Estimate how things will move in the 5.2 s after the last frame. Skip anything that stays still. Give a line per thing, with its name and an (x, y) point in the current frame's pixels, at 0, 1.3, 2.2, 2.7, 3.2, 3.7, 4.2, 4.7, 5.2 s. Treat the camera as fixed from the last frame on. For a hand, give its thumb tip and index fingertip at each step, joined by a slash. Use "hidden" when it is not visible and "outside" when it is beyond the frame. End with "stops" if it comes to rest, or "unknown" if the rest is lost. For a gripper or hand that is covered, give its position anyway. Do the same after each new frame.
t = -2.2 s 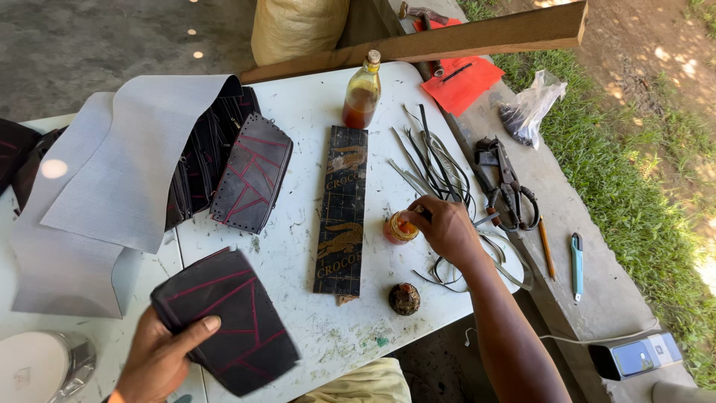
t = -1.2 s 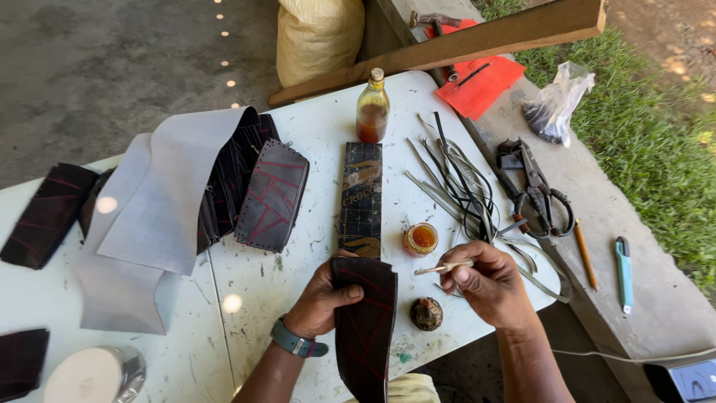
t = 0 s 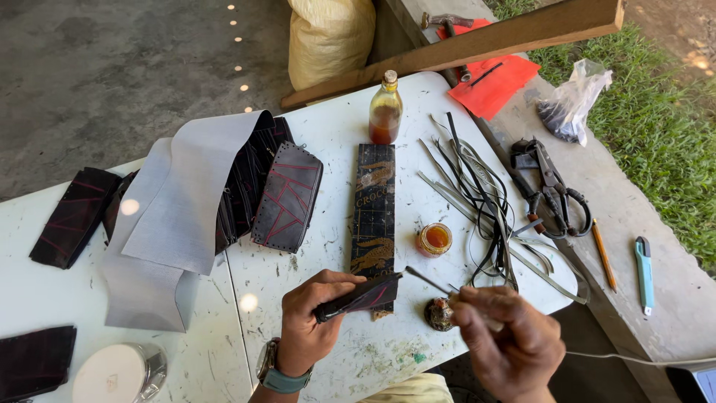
dark leather pouch with red stitching: (360, 297) (322, 314) (354, 306) (299, 315) (263, 294) (346, 259) (344, 248) (329, 245) (326, 253)
small wooden-handled metal applicator: (439, 288) (439, 233) (423, 298) (475, 236) (467, 231) (456, 278) (440, 275) (414, 323) (409, 336)
left hand: (354, 297)/(349, 287) (320, 311)/(307, 310) (345, 314)/(339, 311) (302, 316)/(288, 309) (311, 335)/(303, 309) (352, 288)/(352, 270) (351, 287)/(359, 267) (346, 294)/(353, 278) (344, 305)/(349, 277)
right hand: (462, 306)/(467, 301) (440, 229)/(451, 233) (449, 317)/(450, 306) (491, 241)/(495, 235) (474, 230)/(481, 226) (474, 290)/(470, 279) (450, 287)/(451, 277) (442, 322)/(434, 313) (436, 330)/(432, 319)

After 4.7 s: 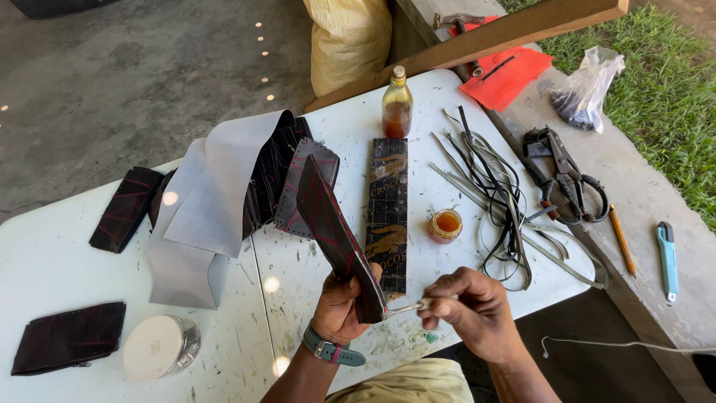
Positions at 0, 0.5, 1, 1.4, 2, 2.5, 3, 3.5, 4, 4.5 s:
dark leather pouch with red stitching: (339, 237) (335, 244) (335, 250) (337, 249) (295, 287) (303, 314) (327, 297) (312, 349) (318, 293) (389, 304)
small wooden-handled metal applicator: (416, 306) (412, 318) (417, 324) (414, 331) (509, 262) (443, 268) (445, 275) stops
left hand: (356, 282)/(362, 268) (352, 292)/(358, 266) (353, 295)/(356, 276) (352, 296)/(357, 277) (299, 322)/(303, 292) (301, 319)/(305, 302) (322, 303)/(321, 282) (290, 370)/(297, 354) (324, 307)/(314, 261) (386, 305)/(388, 292)
right hand: (445, 305)/(438, 299) (440, 313)/(436, 304) (449, 324)/(444, 312) (445, 332)/(439, 320) (536, 269)/(527, 261) (454, 275)/(458, 269) (464, 263)/(467, 243) (479, 231)/(446, 233) (486, 251)/(454, 232) (459, 296)/(418, 276)

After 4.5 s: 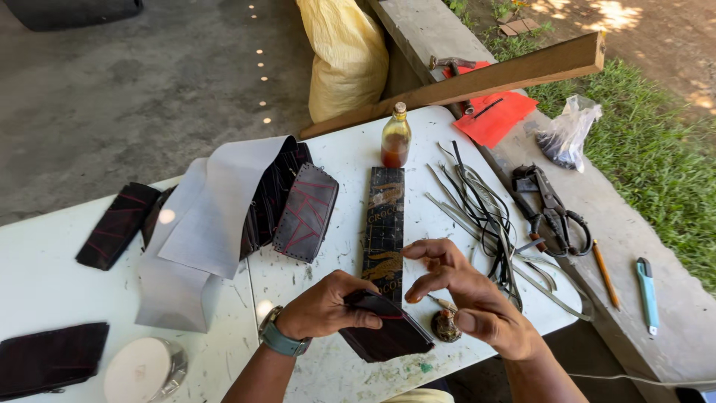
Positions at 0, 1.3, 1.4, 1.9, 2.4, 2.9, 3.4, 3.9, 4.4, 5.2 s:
dark leather pouch with red stitching: (383, 327) (377, 333) (379, 335) (389, 357) (381, 354) (361, 317) (366, 310) (370, 333) (360, 319) (373, 328)
left hand: (380, 328)/(382, 315) (374, 329)/(372, 315) (378, 337)/(375, 320) (388, 362)/(393, 338) (382, 356)/(377, 333) (357, 295)/(364, 279) (366, 297)/(379, 268) (373, 324)/(381, 302) (366, 304)/(379, 277) (374, 310)/(387, 288)
right hand: (460, 323)/(416, 300) (467, 385)/(435, 331) (456, 389)/(424, 331) (434, 365)/(405, 302) (451, 378)/(410, 323) (509, 379)/(459, 341) (423, 298)/(406, 243) (468, 326)/(426, 276) (473, 341)/(422, 308) (422, 317)/(413, 269)

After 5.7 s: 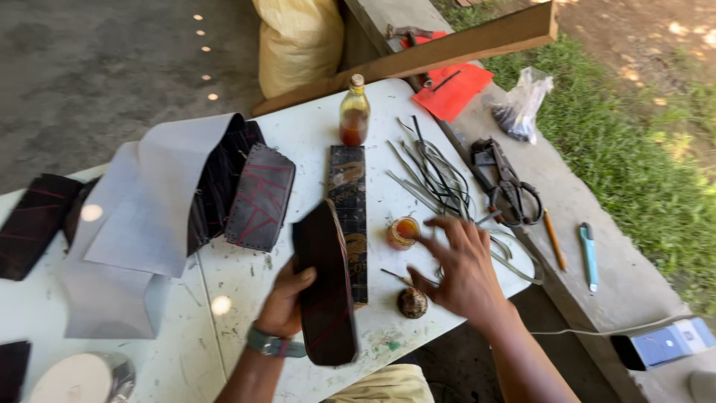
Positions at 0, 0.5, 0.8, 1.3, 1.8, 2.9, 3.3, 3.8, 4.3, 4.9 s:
dark leather pouch with red stitching: (327, 285) (325, 289) (328, 288) (345, 275) (344, 271) (343, 283) (344, 259) (345, 269) (345, 280) (339, 282)
left hand: (319, 282)/(331, 257) (318, 296)/(326, 256) (327, 281)/(333, 246) (345, 274)/(355, 244) (342, 267)/(348, 238) (341, 279)/(355, 248) (341, 253)/(351, 230) (343, 265)/(351, 234) (344, 277)/(354, 243) (336, 271)/(344, 243)
right hand: (411, 287)/(408, 250) (402, 253)/(408, 229) (422, 278)/(423, 253) (379, 351)/(366, 279) (362, 371)/(344, 331) (371, 333)/(362, 266) (363, 383)/(340, 339) (376, 322)/(363, 286) (390, 312)/(384, 268) (398, 293)/(387, 256)

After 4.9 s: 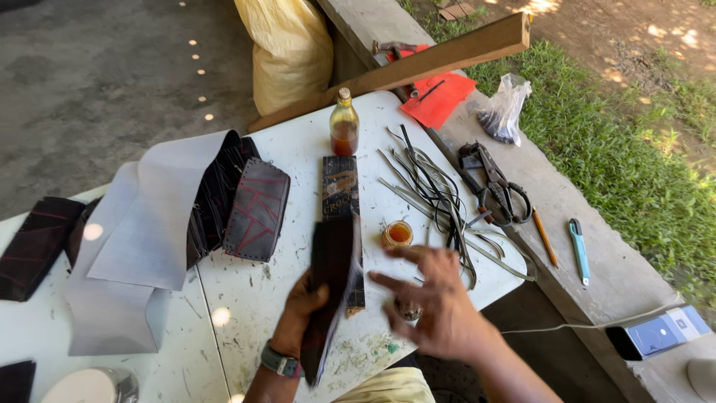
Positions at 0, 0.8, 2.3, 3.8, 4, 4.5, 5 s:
dark leather pouch with red stitching: (332, 297) (319, 250) (310, 254) (331, 249) (330, 248) (331, 252) (336, 263)
left hand: (328, 285)/(335, 257) (323, 262)/(328, 246) (307, 268)/(308, 255) (329, 256)/(331, 256) (329, 255)/(332, 256) (329, 261)/(333, 261) (335, 271)/(341, 267)
right hand: (388, 302)/(375, 266) (390, 281)/(389, 244) (404, 260)/(404, 230) (378, 314)/(361, 285) (380, 310)/(359, 283) (385, 303)/(370, 276) (403, 283)/(400, 236)

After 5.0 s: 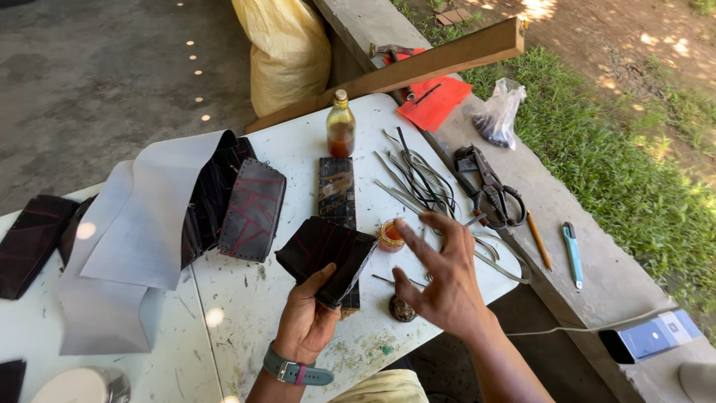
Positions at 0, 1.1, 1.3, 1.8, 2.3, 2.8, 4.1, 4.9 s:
dark leather pouch with red stitching: (327, 257) (326, 254) (326, 256) (330, 253) (276, 269) (285, 342) (261, 377) (242, 377)
left hand: (326, 265)/(332, 261) (323, 265)/(330, 263) (323, 269)/(332, 262) (329, 262)/(334, 258) (278, 287)/(278, 271) (273, 353)/(283, 336) (211, 354)/(266, 359) (213, 363)/(250, 355)
right hand: (392, 276)/(389, 229) (376, 296)/(361, 270) (388, 284)/(381, 252) (371, 308)/(357, 273) (401, 258)/(399, 228) (396, 264)/(399, 239) (383, 362)/(353, 314) (385, 392)/(362, 344)

